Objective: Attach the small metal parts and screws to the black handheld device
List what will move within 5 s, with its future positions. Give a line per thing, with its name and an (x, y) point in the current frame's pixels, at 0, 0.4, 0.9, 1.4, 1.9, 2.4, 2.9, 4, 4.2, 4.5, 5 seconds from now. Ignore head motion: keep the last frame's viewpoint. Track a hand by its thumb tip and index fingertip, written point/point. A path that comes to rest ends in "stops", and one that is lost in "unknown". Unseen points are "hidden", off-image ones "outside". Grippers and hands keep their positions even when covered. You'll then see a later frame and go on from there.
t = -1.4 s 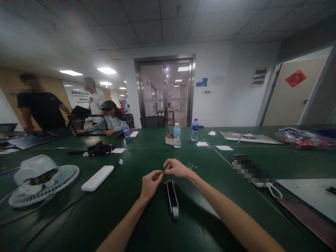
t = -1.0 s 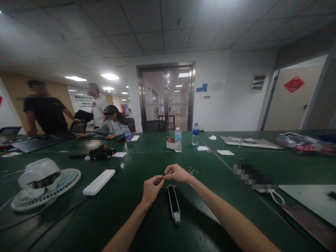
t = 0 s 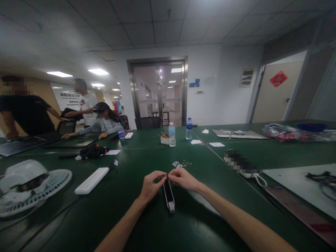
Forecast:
left hand: (165, 178)/(167, 175) (167, 179)/(169, 175) (167, 180)/(169, 176) (168, 179)/(169, 176) (168, 179)/(168, 175) (168, 179)/(168, 175) (168, 181)/(168, 177) (168, 185)/(168, 181) (168, 185)/(169, 182) (167, 184)/(169, 181) (167, 181)/(169, 180)
right hand: (167, 176)/(167, 179) (169, 177)/(169, 177) (169, 178)/(169, 178) (169, 177)/(169, 179) (169, 177)/(169, 179) (169, 177)/(169, 179) (169, 178)/(169, 178) (168, 183)/(168, 182) (168, 183)/(168, 182) (168, 183)/(168, 183) (167, 179)/(166, 179)

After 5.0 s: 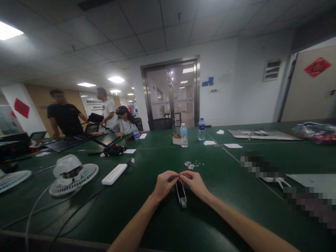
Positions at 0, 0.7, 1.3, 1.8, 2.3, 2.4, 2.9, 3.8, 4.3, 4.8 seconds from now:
left hand: (179, 178)/(181, 177) (179, 178)/(180, 175) (177, 179)/(179, 174) (178, 181)/(180, 176) (182, 178)/(182, 175) (182, 178)/(182, 174) (182, 176)/(182, 173) (173, 179)/(172, 178) (173, 179)/(173, 178) (169, 177)/(170, 177)
right hand: (179, 176)/(178, 176) (179, 176)/(179, 176) (179, 177)/(178, 176) (180, 177)/(179, 180) (182, 175)/(181, 178) (182, 175)/(182, 179) (182, 173)/(181, 178) (186, 178)/(183, 177) (184, 181)/(179, 178) (196, 165)/(194, 161)

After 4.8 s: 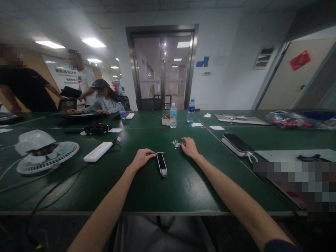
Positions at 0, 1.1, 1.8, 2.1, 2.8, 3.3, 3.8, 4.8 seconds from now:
right hand: (182, 144)/(180, 141) (188, 143)/(186, 142) (184, 144)/(181, 143) (184, 144)/(182, 144) (184, 144)/(184, 146) (184, 144)/(184, 144) stops

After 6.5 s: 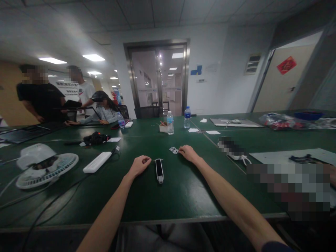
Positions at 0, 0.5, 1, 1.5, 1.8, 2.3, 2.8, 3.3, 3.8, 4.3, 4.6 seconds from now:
left hand: (151, 160)/(151, 160) (151, 160)/(151, 160) (152, 161)/(152, 161) (155, 159)/(156, 155) (157, 159)/(157, 156) (156, 158)/(158, 155) (157, 160)/(158, 157) (157, 160)/(159, 158) (155, 159)/(156, 156) (153, 161)/(155, 162) (153, 161)/(155, 162)
right hand: (179, 151)/(179, 153) (178, 152)/(179, 154) (181, 151)/(179, 152) (161, 154)/(160, 156) (157, 156)/(156, 159) (158, 156)/(158, 159) (158, 157)/(158, 160) (158, 158)/(159, 159) (164, 157)/(164, 157) (164, 159)/(163, 158) (164, 160)/(162, 159)

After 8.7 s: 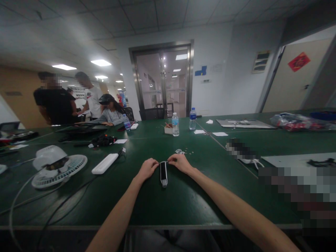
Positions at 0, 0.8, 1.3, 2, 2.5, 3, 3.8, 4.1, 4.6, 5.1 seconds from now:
right hand: (169, 162)/(168, 161) (168, 161)/(167, 162) (173, 160)/(172, 155) (190, 152)/(190, 153) (188, 149)/(187, 149) (187, 150)/(185, 151) stops

